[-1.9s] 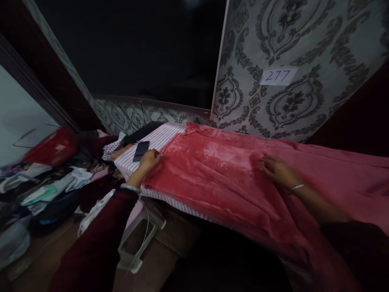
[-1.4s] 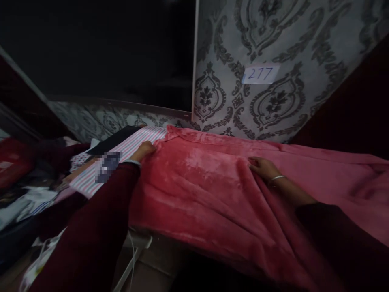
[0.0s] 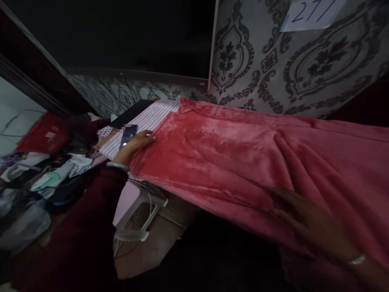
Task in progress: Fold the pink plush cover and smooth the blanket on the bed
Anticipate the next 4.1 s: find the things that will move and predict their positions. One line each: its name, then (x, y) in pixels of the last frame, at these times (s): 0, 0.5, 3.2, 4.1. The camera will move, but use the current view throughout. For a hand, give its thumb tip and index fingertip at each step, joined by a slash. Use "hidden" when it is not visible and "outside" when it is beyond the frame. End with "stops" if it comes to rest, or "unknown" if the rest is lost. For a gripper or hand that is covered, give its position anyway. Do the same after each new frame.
pink plush cover: (292, 170) (314, 185) (270, 158) (267, 166)
left hand: (156, 137)/(154, 133) (148, 157)/(146, 150) (232, 151)/(227, 139) (299, 206)/(274, 194)
right hand: (274, 206)/(264, 190) (291, 209)/(276, 189) outside (262, 203)/(259, 195)

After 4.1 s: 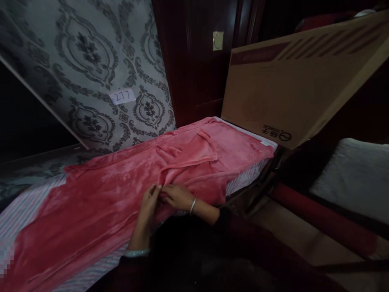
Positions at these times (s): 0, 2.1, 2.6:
pink plush cover: (146, 178) (163, 173) (161, 179)
left hand: (164, 186)/(162, 189) (134, 171)/(134, 168) (177, 179)/(178, 169)
right hand: (163, 200)/(159, 197) (217, 145)/(214, 146) (184, 174)/(180, 175)

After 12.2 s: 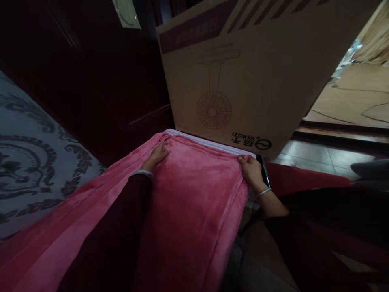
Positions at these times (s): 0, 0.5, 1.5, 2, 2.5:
pink plush cover: (164, 231) (174, 219) (156, 237) outside outside
left hand: (168, 151)/(166, 144) (170, 138)/(173, 129) (148, 162)/(146, 162) outside/(79, 271) unknown
right hand: (239, 157)/(238, 159) (244, 149)/(243, 141) (243, 150)/(241, 148) unknown

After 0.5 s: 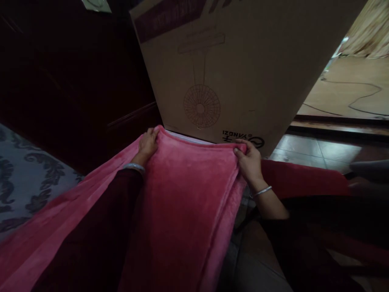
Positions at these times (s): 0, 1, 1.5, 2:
pink plush cover: (161, 231) (141, 253) outside outside
left hand: (158, 140)/(160, 130) (133, 167)/(132, 167) outside unknown

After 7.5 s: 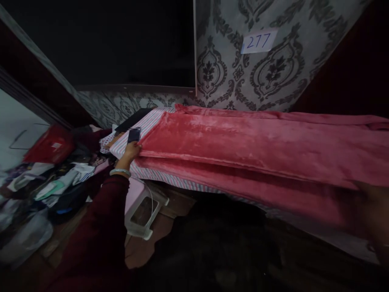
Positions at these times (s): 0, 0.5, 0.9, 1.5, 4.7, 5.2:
pink plush cover: (274, 154) (261, 154) (259, 153) (258, 156) hidden (220, 141)

